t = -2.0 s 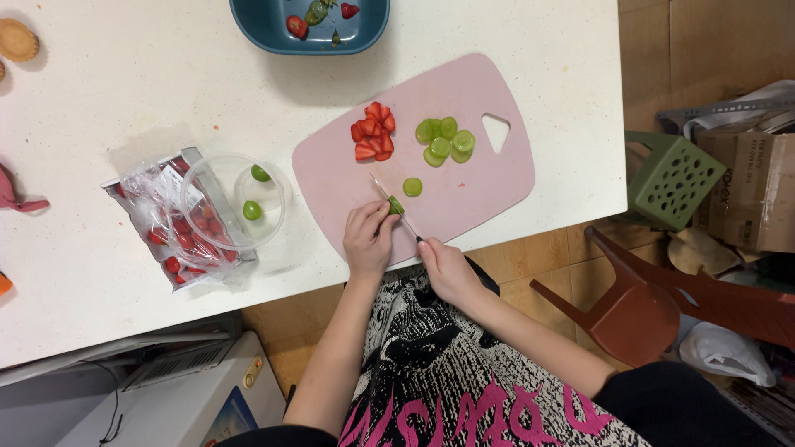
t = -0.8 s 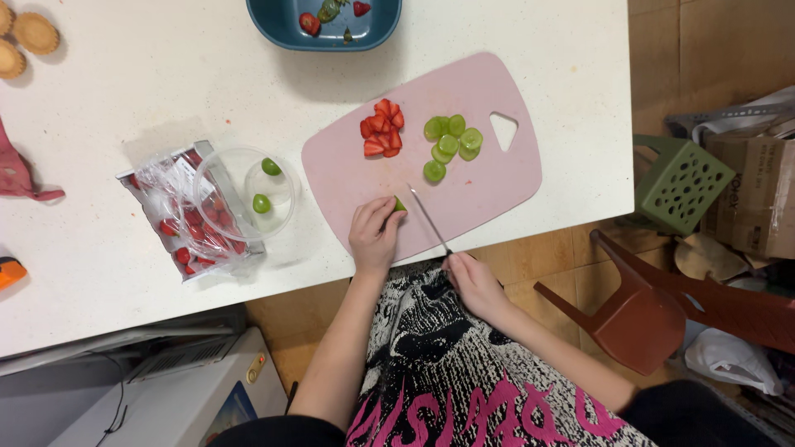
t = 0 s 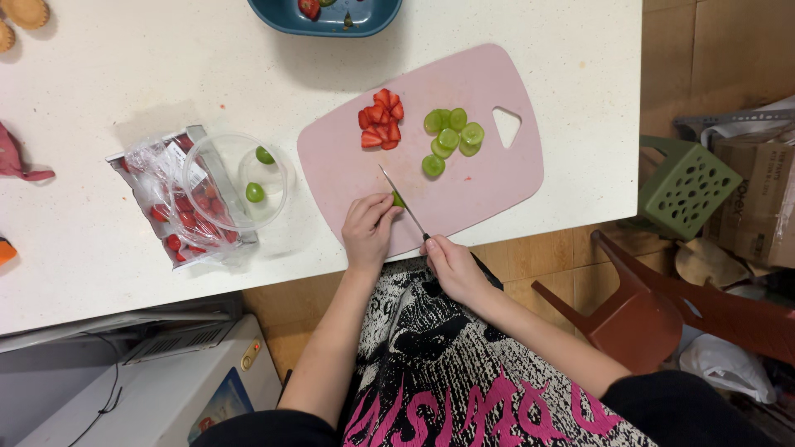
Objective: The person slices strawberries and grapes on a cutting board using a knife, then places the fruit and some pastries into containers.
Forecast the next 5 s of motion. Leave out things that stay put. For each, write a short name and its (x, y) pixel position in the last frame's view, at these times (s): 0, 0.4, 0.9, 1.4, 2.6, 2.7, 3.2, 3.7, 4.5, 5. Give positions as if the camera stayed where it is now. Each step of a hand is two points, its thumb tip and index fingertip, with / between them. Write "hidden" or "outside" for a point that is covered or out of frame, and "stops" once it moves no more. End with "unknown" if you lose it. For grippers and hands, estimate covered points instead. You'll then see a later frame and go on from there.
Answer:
black-handled knife: (411, 214) (410, 214) (407, 213) (406, 210) (404, 204) (404, 204) (412, 223) (445, 201) (445, 154) (483, 159)
green grape: (396, 200) (397, 202) (398, 201) (396, 201) (397, 201) (397, 200) (396, 202) (378, 191) (375, 186) hidden
left hand: (398, 208)/(391, 199) (399, 208)/(392, 199) (398, 206)/(392, 199) (397, 206)/(392, 199) (395, 206)/(391, 202) (395, 207)/(391, 202) (394, 206)/(390, 201) (380, 195)/(374, 185) (379, 194)/(375, 180) outside
right hand: (429, 243)/(423, 256) (430, 243)/(426, 255) (426, 240)/(423, 252) (425, 238)/(422, 249) (421, 231)/(420, 244) (420, 231)/(419, 245) (428, 245)/(430, 255) (444, 236)/(452, 237) (427, 183)/(440, 170) (452, 191)/(460, 185)

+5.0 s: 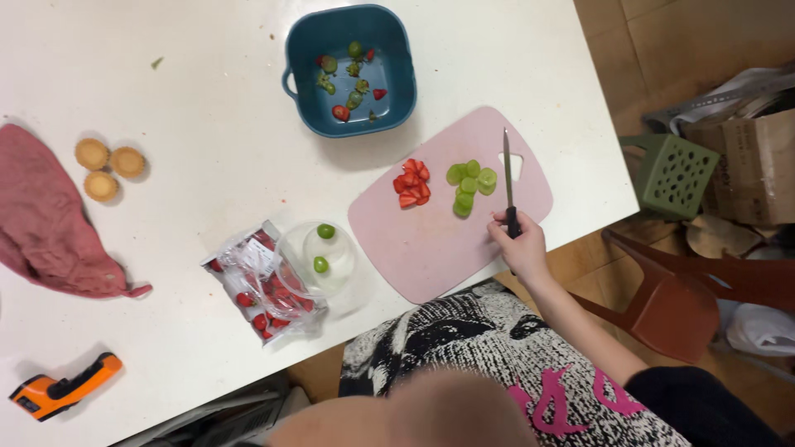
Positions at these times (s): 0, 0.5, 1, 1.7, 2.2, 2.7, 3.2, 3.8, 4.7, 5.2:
black-handled knife: (509, 194) (476, 191) (460, 207) (446, 254) (444, 258) (477, 280) (433, 227) (471, 193) (442, 261) (438, 256)
green grape: (320, 264) (320, 264) (366, 257) (431, 247) (429, 247) (428, 250) (430, 250) (432, 248) (424, 246) (425, 244)
left hand: (510, 427)/(523, 391) (406, 340)/(413, 303) (327, 255)/(330, 252) (436, 257)/(428, 249) (433, 255)/(427, 247) (432, 254)/(425, 246) (433, 260)/(427, 249) (435, 258)/(428, 249) (428, 253)/(421, 246) (427, 253)/(421, 247)
right hand: (491, 225)/(496, 219) (465, 226)/(469, 219) (456, 242)/(459, 236) (466, 275)/(456, 268) (463, 276)/(455, 267) (498, 302)/(490, 295) (446, 250)/(449, 240) (463, 214)/(467, 230) (458, 278)/(452, 280) (453, 274)/(453, 280)

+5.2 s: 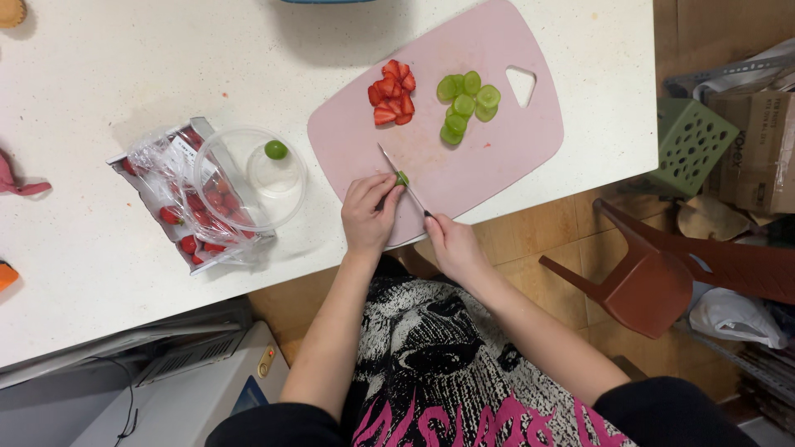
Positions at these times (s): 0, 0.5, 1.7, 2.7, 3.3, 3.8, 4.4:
black-handled knife: (414, 196) (442, 221) (417, 209) (426, 223) (432, 210) stops
right hand: (428, 219)/(428, 227) (459, 251)/(449, 260) (434, 234)/(428, 236) (443, 247)/(441, 249) (450, 237)/(445, 241) (445, 233)/(439, 239) (444, 240)/(436, 247)

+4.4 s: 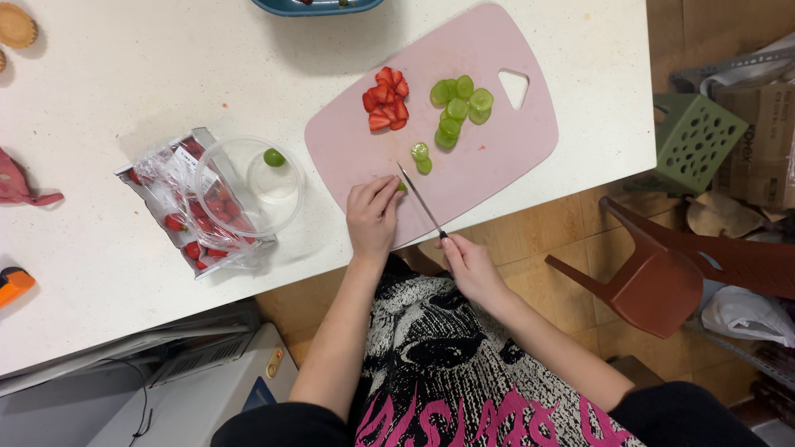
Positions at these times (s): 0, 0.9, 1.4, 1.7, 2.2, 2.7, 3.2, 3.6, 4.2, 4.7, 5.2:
black-handled knife: (430, 215) (425, 212) (422, 208) (423, 209) (423, 209) (432, 222) (437, 205) (444, 204) (418, 215) (413, 211) (411, 211)
green grape: (401, 187) (403, 183) (403, 182) (404, 184) (404, 183) (404, 181) (397, 181) (403, 184) (395, 183) (387, 180) (386, 182)
left hand: (404, 193)/(397, 180) (404, 191)/(397, 182) (403, 190)/(398, 182) (404, 191)/(399, 183) (403, 191)/(398, 183) (402, 189)/(397, 182) (399, 188)/(393, 182) (400, 191)/(400, 178) (398, 190)/(391, 183) (387, 185)/(385, 182) (387, 185)/(385, 182)
right hand: (445, 242)/(438, 249) (441, 238)/(435, 240) (438, 234)/(433, 236) (438, 234)/(433, 236) (437, 234)/(435, 236) (450, 248)/(450, 251) (449, 230)/(444, 238) (458, 235)/(446, 243) (437, 244)/(425, 255) (427, 234)/(425, 239) (424, 232)/(424, 233)

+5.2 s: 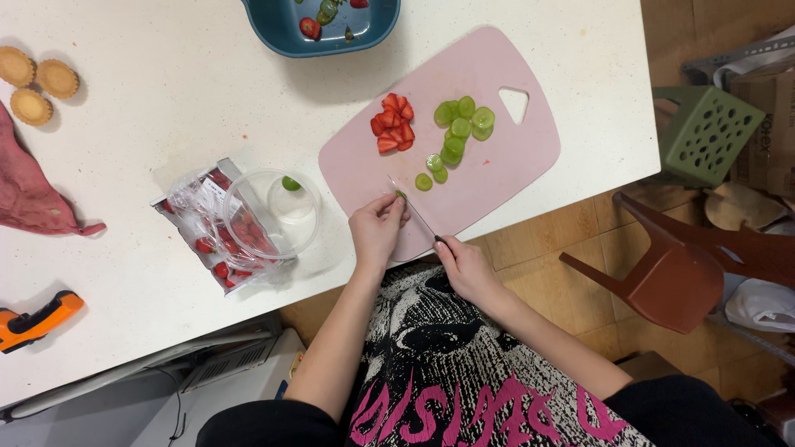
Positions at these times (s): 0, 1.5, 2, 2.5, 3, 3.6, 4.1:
black-handled knife: (425, 223) (452, 231) (414, 169) (430, 166) (494, 155) (519, 143) (509, 143)
green grape: (400, 196) (399, 192) (402, 197) (407, 196) (418, 191) hidden hidden
left hand: (400, 200)/(399, 197) (394, 198)/(393, 195) (401, 201)/(400, 200) (403, 204)/(404, 198) (412, 199)/(412, 189) (413, 212)/(408, 201) (424, 190)/(412, 175)
right hand: (438, 244)/(438, 244) (469, 260)/(463, 270) (413, 201)/(415, 187) (424, 205)/(425, 205) (477, 192)/(480, 194) (511, 178)/(515, 180) (506, 178)/(508, 182)

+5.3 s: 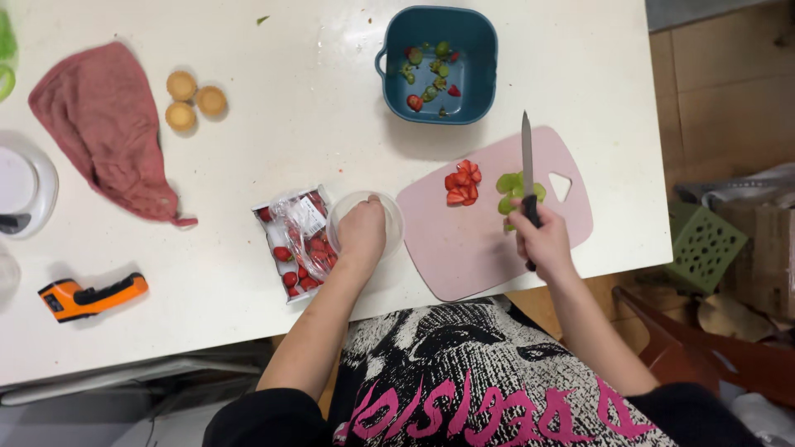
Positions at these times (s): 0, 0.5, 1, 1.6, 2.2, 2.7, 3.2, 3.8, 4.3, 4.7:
black-handled knife: (528, 186) (512, 252) (492, 277) (479, 277) (498, 299) (485, 278) (474, 264) (490, 278) (485, 279) (483, 276)
left hand: (371, 217)/(372, 204) (481, 269)/(477, 249) (472, 268)/(467, 259) (470, 264)/(466, 254) stops
right hand: (513, 214)/(511, 204) (507, 275)/(496, 269) (501, 299)/(485, 302) (492, 298)/(480, 296) (515, 322)/(508, 330) (498, 300)/(493, 303) (486, 283)/(485, 292) (503, 301)/(494, 304) (499, 300)/(493, 302) (496, 296)/(491, 299)

